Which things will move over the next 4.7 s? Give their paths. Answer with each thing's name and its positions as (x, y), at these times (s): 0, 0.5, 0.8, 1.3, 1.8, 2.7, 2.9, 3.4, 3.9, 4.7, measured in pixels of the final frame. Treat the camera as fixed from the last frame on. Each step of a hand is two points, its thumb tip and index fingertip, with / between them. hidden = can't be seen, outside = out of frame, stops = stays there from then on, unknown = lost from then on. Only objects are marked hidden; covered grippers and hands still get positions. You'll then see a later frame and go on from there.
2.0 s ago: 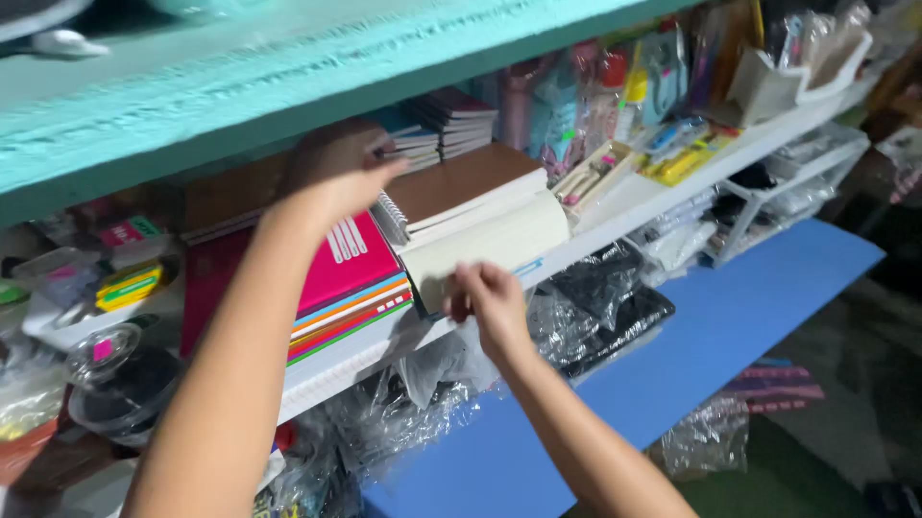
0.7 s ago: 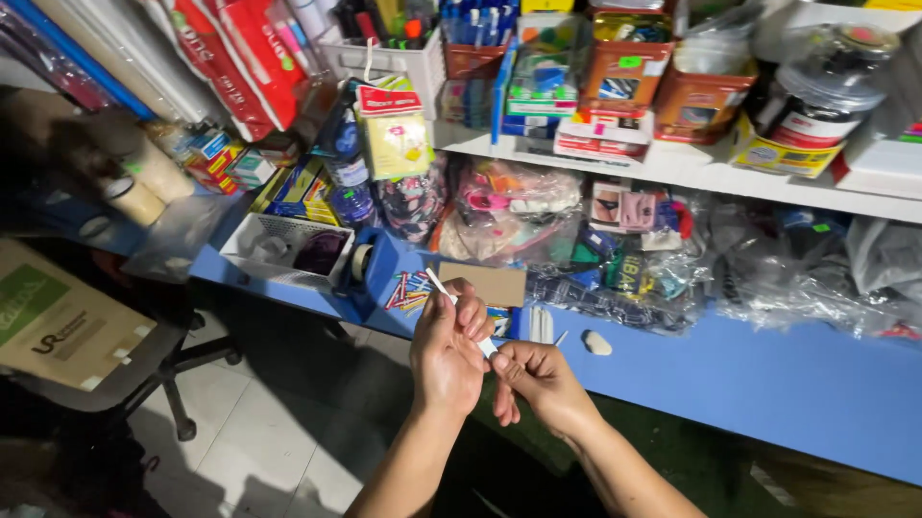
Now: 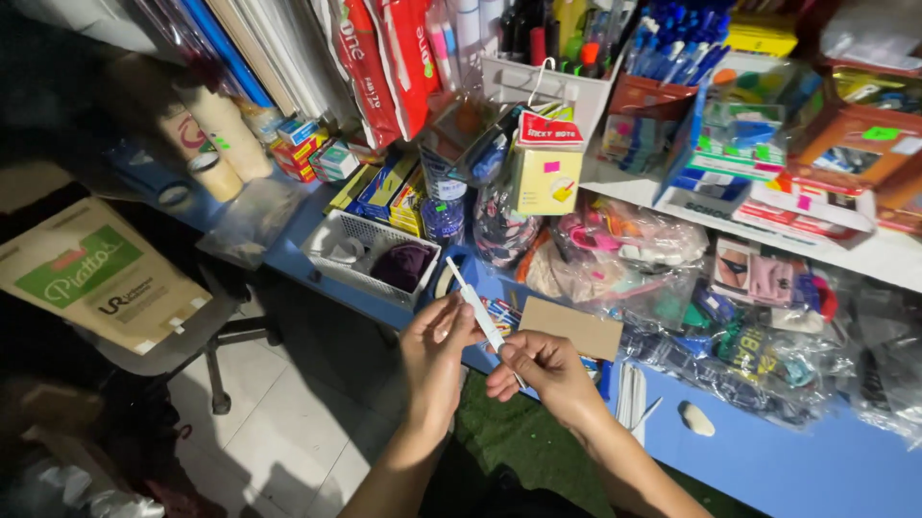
white plastic paper fastener: (483, 319) (465, 353) (460, 375) (442, 401) (438, 392) (390, 392) (389, 392) (383, 391) (392, 391) (404, 379)
left hand: (462, 304)/(470, 287) (485, 377)/(472, 338) (453, 363)/(449, 339) (437, 382)/(437, 369) (433, 376)/(433, 358) (381, 388)/(383, 374) (380, 390)/(383, 374) (381, 387)/(380, 348) (380, 386)/(394, 355) (397, 409)/(410, 404)
right hand: (510, 352)/(496, 359) (496, 381)/(482, 392) (490, 399)/(482, 410) (465, 442)/(461, 433) (464, 443)/(455, 428) (413, 420)/(423, 417) (408, 413)/(434, 402) (394, 418)/(406, 429) (405, 426)/(413, 449) (418, 414)/(421, 436)

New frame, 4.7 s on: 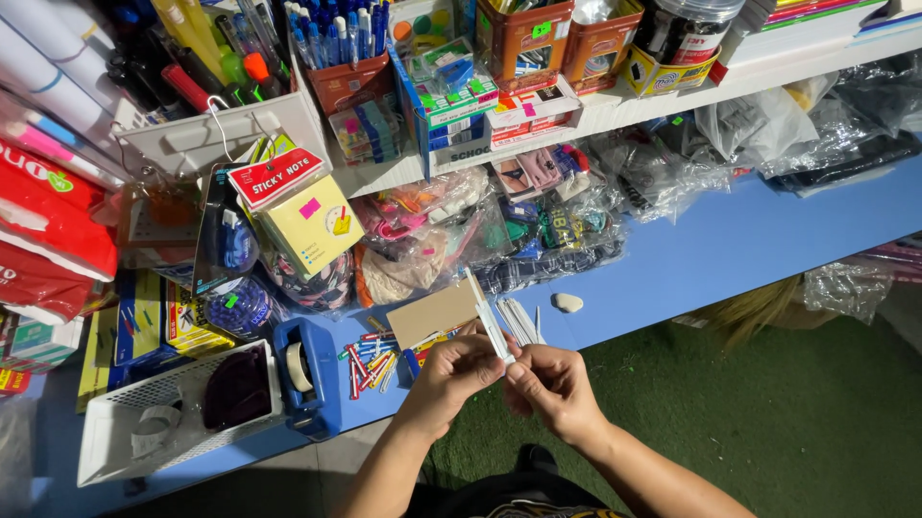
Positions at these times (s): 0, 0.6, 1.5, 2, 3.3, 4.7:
white plastic paper fastener: (494, 334) (504, 337) (501, 342) (490, 380) (500, 353) (501, 355)
left hand: (502, 364)/(511, 358) (499, 348)/(500, 345) (501, 342)/(502, 345) (506, 349)/(511, 354) (500, 353)/(500, 346) (510, 362)/(515, 346)
right hand: (514, 368)/(517, 390) (521, 333)/(520, 313) (515, 344)/(515, 338) (533, 346)/(524, 339) (526, 366)/(517, 360) (534, 359)/(543, 364)

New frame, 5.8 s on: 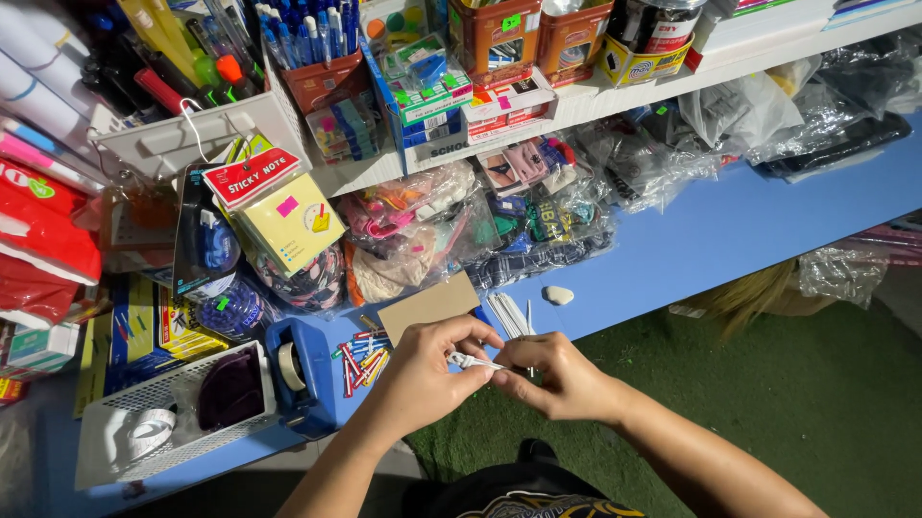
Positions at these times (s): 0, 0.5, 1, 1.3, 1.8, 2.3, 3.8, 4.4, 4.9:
white plastic paper fastener: (475, 361) (483, 345) (485, 344) (484, 343) (480, 338) (473, 340) hidden hidden hidden
thin white fastener prong strip: hidden hidden hidden hidden hidden hidden hidden (524, 341) (507, 324)
left hand: (490, 367)/(492, 344) (474, 351)/(475, 331) (490, 360)/(498, 350) (490, 360)/(495, 349) (484, 351)/(493, 337) (483, 365)/(488, 355) (436, 367)/(430, 363) (432, 348)/(428, 342) (427, 323)/(424, 323)
right hand: (499, 383)/(502, 376) (505, 360)/(497, 383) (508, 364)/(498, 389) (506, 364)/(496, 388) (499, 357)/(492, 381) (498, 359)/(493, 381) (522, 353)/(536, 343) (524, 338)/(530, 335) (506, 323)/(507, 320)

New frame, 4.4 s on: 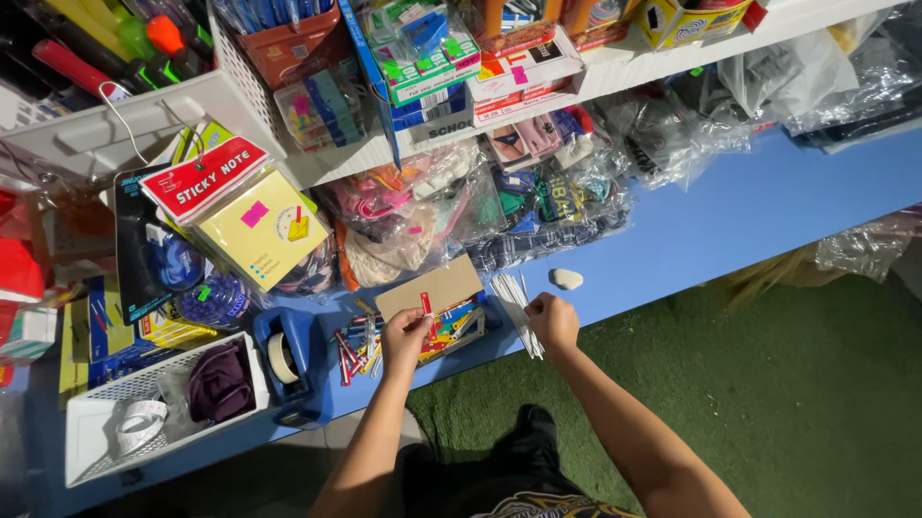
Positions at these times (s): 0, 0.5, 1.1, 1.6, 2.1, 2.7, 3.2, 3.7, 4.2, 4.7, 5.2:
red paper fastener bar: (428, 312) (426, 299) (414, 284) (454, 313) (456, 319) (458, 319) (454, 318) (457, 318) (453, 312) (454, 315) (456, 320)
thin white fastener prong strip: (527, 312) (512, 298) (478, 353) (479, 337) (479, 340) hidden hidden hidden hidden hidden hidden
left hand: (431, 319)/(427, 311) (426, 298)/(423, 298) (415, 286)/(410, 287) (454, 316)/(450, 315) (440, 309)/(441, 307) (439, 309)/(441, 301) (435, 310)/(432, 296) (437, 311)/(432, 296) (429, 303)/(427, 285) (420, 299)/(427, 288) (419, 298)/(424, 301)
right hand: (528, 309)/(534, 305) (511, 297)/(511, 293) (471, 344)/(477, 352) (469, 335)/(474, 325) (474, 340)/(478, 338) (477, 349)/(475, 338) (473, 344)/(480, 345) (476, 339)/(483, 348) (478, 339)/(481, 340) (480, 340)/(485, 341) (483, 340)/(489, 342)

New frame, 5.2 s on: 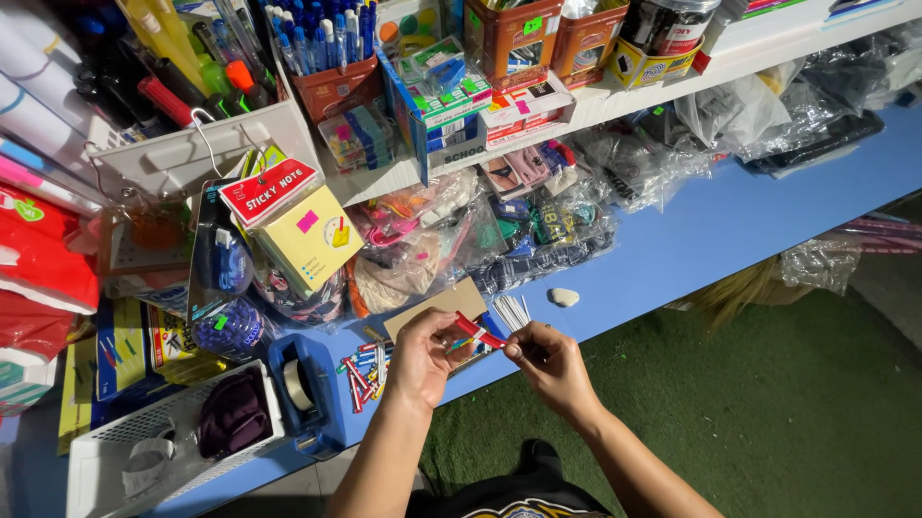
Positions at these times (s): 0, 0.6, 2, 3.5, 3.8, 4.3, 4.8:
thin white fastener prong strip: hidden hidden (453, 302) (473, 329) (478, 334) (476, 322) (486, 327)
left hand: (445, 313)/(450, 317) (451, 310)/(454, 313) (450, 307)/(452, 318) (470, 316)/(467, 309) (469, 320)/(467, 312) (478, 319)/(475, 310) (490, 328)/(485, 318)
right hand: (506, 349)/(511, 352) (500, 344)/(524, 322) (491, 351)/(486, 335) (495, 352)/(498, 366) (504, 372)/(505, 363) (510, 373)/(504, 363) (505, 359)/(516, 353)

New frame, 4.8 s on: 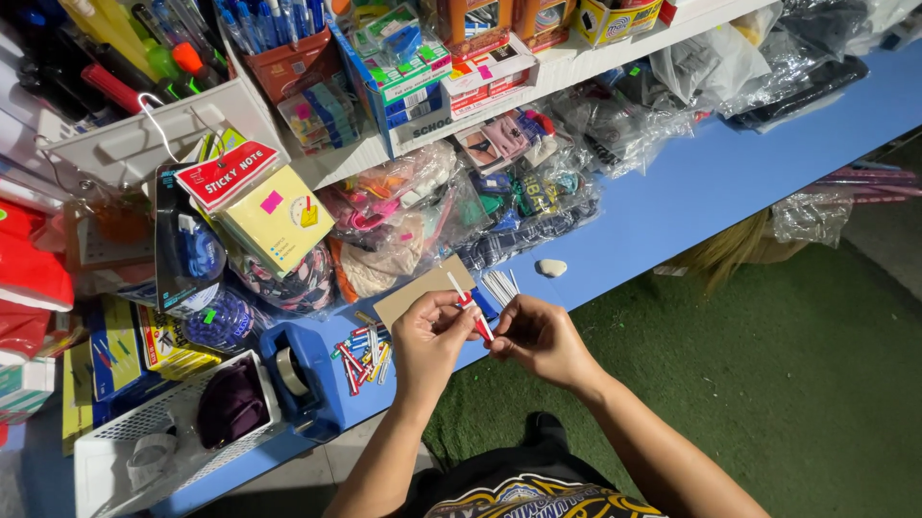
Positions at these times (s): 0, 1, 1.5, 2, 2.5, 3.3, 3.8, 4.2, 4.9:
red paper fastener bar: (477, 318) (477, 305) (483, 306) (480, 308) (485, 313) (487, 303) (484, 336) (483, 323) (477, 362)
thin white fastener prong strip: (471, 309) (473, 298) (481, 299) (476, 301) (481, 306) (484, 297) (490, 303) (488, 304) (477, 359)
left hand: (475, 310)/(469, 300) (483, 309)/(465, 280) (490, 315)/(477, 279) (482, 315)/(477, 303) (472, 307)/(481, 299) (478, 306)/(483, 299) (486, 318)/(489, 315) (481, 315)/(483, 319) (486, 326)/(492, 326)
right hand: (493, 340)/(503, 333) (489, 336)/(501, 346) (502, 340)/(510, 369) (496, 328)/(499, 343) (502, 329)/(502, 340) (495, 330)/(525, 315) (502, 311)/(498, 293) (493, 317)/(494, 309) (504, 332)/(497, 318)

